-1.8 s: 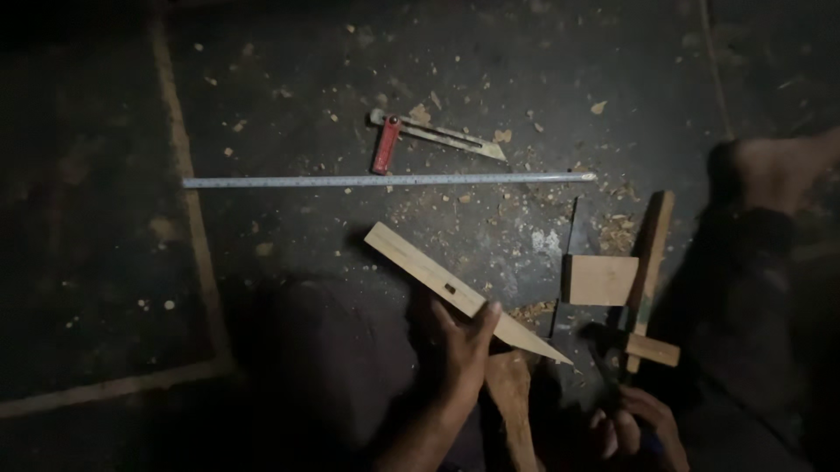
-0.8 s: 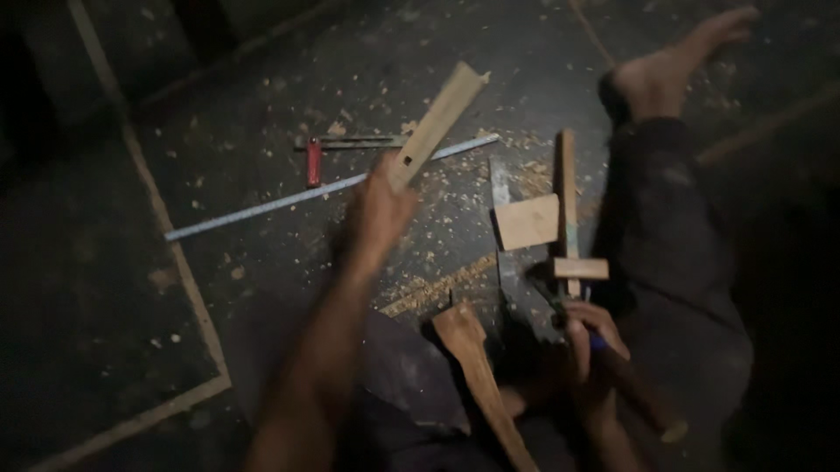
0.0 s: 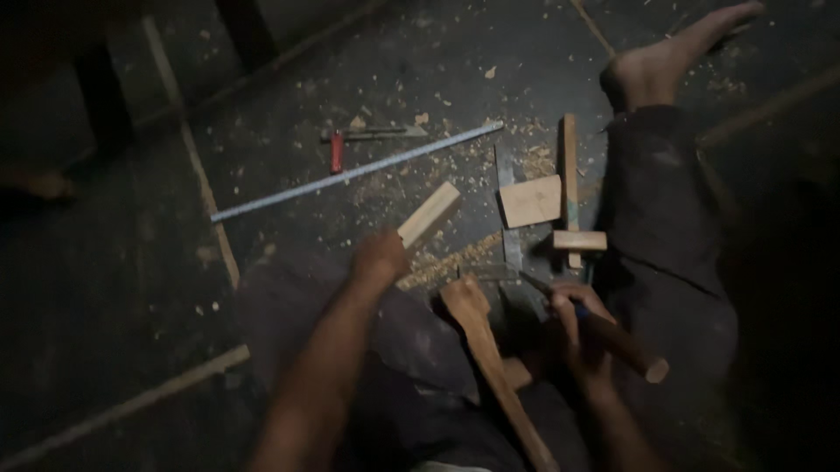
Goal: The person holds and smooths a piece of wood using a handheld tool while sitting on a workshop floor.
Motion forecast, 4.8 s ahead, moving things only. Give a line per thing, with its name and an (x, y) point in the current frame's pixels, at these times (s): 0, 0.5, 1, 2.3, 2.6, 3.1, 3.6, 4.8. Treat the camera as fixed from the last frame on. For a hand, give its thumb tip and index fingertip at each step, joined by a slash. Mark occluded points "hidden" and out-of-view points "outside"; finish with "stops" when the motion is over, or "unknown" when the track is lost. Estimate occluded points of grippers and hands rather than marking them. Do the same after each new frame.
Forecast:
wooden-handled chisel with blue band: (595, 325) (452, 265) (342, 193) (366, 216) (365, 225) (364, 240) (360, 237) (371, 204)
club-shaped wooden mallet: (486, 351) (480, 347) (475, 342) (445, 132) (384, 181) (377, 172) (466, 144) (543, 197)
left hand: (404, 255)/(393, 243) (473, 278)/(472, 258) (375, 183)/(367, 188) (405, 216)/(393, 216) (396, 222)/(397, 205) (399, 241)/(395, 225) (399, 236)/(386, 233) (411, 205)/(398, 201)
right hand: (558, 297)/(554, 295) (453, 309)/(459, 286) (495, 401)/(496, 343) (503, 190)/(467, 188) (458, 200)/(472, 218) (455, 246)/(424, 173) (476, 248)/(479, 210) (518, 308)/(568, 221)

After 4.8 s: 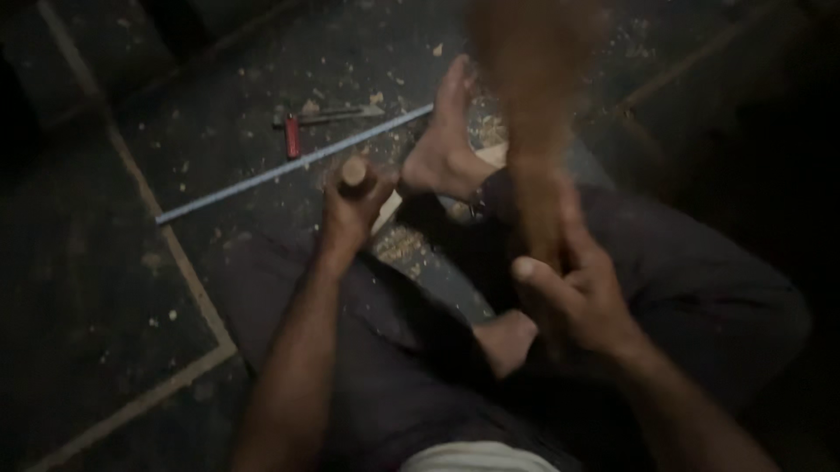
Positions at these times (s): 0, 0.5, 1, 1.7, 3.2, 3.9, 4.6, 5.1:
wooden-handled chisel with blue band: (354, 180) hidden hidden hidden (372, 193) (323, 166) (347, 194) hidden
club-shaped wooden mallet: (535, 151) (392, 183) (384, 184) (371, 187) (441, 184) (463, 194) (506, 166) (375, 151)
left hand: (395, 177)/(381, 176) (397, 192)/(383, 186) (386, 200)/(375, 199) (382, 196)/(374, 178) (401, 171)/(392, 187) (354, 142)/(330, 144) (379, 172)/(361, 180) (389, 204)/(357, 184)
right hand: (519, 261)/(557, 176) (453, 265)/(445, 189) (452, 259)/(433, 193) (458, 255)/(435, 197) (467, 244)/(477, 202) (486, 259)/(490, 216) (523, 267)/(541, 182) (475, 274)/(472, 171)

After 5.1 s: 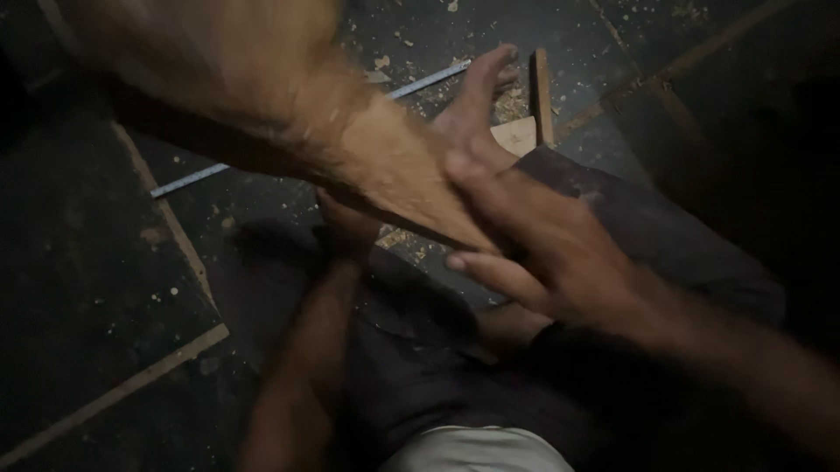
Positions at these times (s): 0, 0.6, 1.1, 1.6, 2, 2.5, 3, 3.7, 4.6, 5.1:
wooden-handled chisel with blue band: hidden hidden hidden hidden (327, 195) (307, 214) (307, 214) (320, 226) hidden hidden
club-shaped wooden mallet: (344, 138) (366, 148) (351, 161) (375, 171) (382, 160) (499, 194) (499, 181) (460, 182) (336, 206) (311, 186)
left hand: (387, 181)/(353, 160) (376, 185)/(354, 171) (369, 192)/(349, 182) (365, 189)/(351, 186) (369, 177)/(359, 178) (353, 161)/(339, 174) (337, 183)/(323, 192) (349, 204)/(340, 207) (350, 203)/(339, 205) (355, 208)/(343, 211)
right hand: (466, 276)/(456, 163) (464, 274)/(475, 150) (457, 253)/(439, 165) (454, 238)/(424, 179) (455, 244)/(440, 171) (515, 264)/(529, 213) (511, 256)/(529, 203) (503, 271)/(512, 179) (470, 259)/(415, 201) (464, 254)/(399, 190)

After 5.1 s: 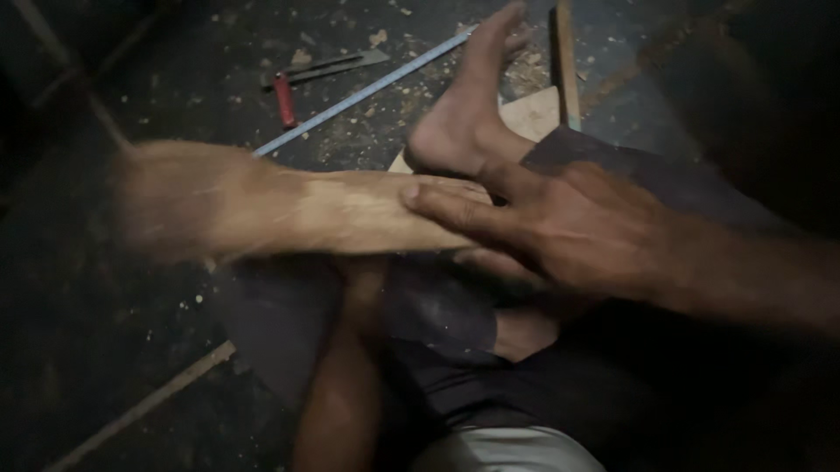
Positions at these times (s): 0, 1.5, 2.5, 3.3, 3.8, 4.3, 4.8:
wooden-handled chisel with blue band: hidden (339, 210) (341, 208) (186, 227) (333, 142) (360, 135) (373, 131)
club-shaped wooden mallet: (315, 212) (300, 304) (277, 270) (523, 185) (546, 195) (551, 168) (472, 120)
left hand: (371, 208)/(359, 212) (370, 196)/(355, 197) (371, 207)/(354, 207) (273, 190)/(235, 171) (377, 124)/(358, 131) (412, 123)/(383, 130) (428, 126)/(400, 127)
right hand: (490, 268)/(411, 206) (470, 281)/(436, 243) (453, 293)/(409, 239) (559, 268)/(567, 209) (568, 283)/(584, 217) (576, 283)/(597, 201) (531, 237)/(533, 124)

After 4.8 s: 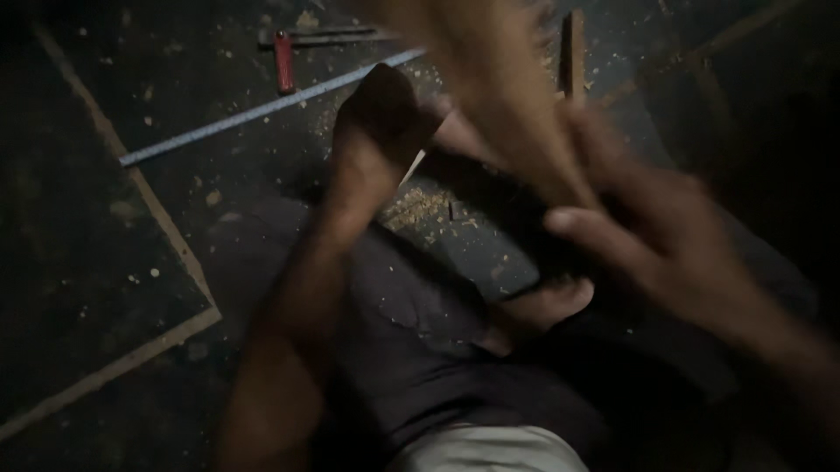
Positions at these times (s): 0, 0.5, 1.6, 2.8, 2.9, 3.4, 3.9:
wooden-handled chisel with blue band: (386, 100) (419, 95) hidden hidden hidden (294, 155) (330, 120)
club-shaped wooden mallet: (512, 98) hidden (416, 108) (405, 137) (399, 131) (511, 193) (582, 159)
left hand: (446, 103)/(414, 101) (468, 102)/(441, 95) (422, 112)/(395, 98) (374, 142)/(373, 110) (376, 139)/(368, 108) (339, 128)/(321, 131) (380, 107)/(360, 110)
right hand: (557, 222)/(570, 112) (422, 98)/outside (501, 233)/(519, 123) (477, 237)/(474, 146) (478, 241)/(474, 150) (530, 275)/(545, 207) (596, 301)/(645, 162)

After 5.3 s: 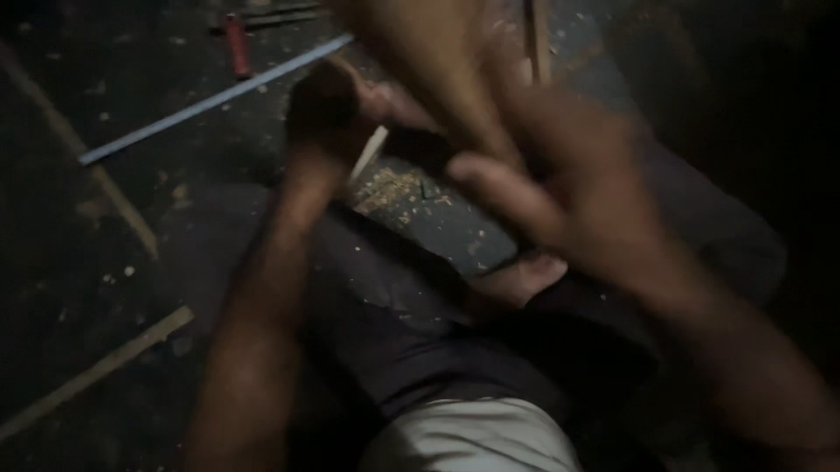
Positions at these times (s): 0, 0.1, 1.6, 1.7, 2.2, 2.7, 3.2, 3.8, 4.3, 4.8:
tapered wooden plank with square hole: (367, 157) (367, 157) hidden hidden hidden (364, 135) (342, 69) (371, 46) (434, 179) (423, 209)
wooden-handled chisel with blue band: (322, 100) hidden hidden hidden (346, 128) (544, 185) (571, 170) (522, 150) (508, 170) (630, 198)
club-shaped wooden mallet: (449, 79) (358, 82) (363, 121) (401, 133) (467, 275) (483, 277) stops
left hand: (385, 103)/(366, 96) (388, 114)/(373, 91) (379, 116)/(365, 91) (385, 111)/(368, 95) (398, 142)/(390, 132) (365, 155)/(344, 139) (332, 92)/(343, 40) (356, 70)/(347, 2) (397, 191)/(390, 169) (399, 202)/(379, 171)
right hand: (451, 186)/(451, 78) (442, 205)/(432, 101) (422, 233)/(427, 143) (428, 239)/(445, 154) (483, 338)/(495, 292) (507, 218)/(503, 217) (536, 198)/(535, 210) (520, 199)/(508, 194) (515, 199)/(504, 194) (549, 195)/(568, 177)

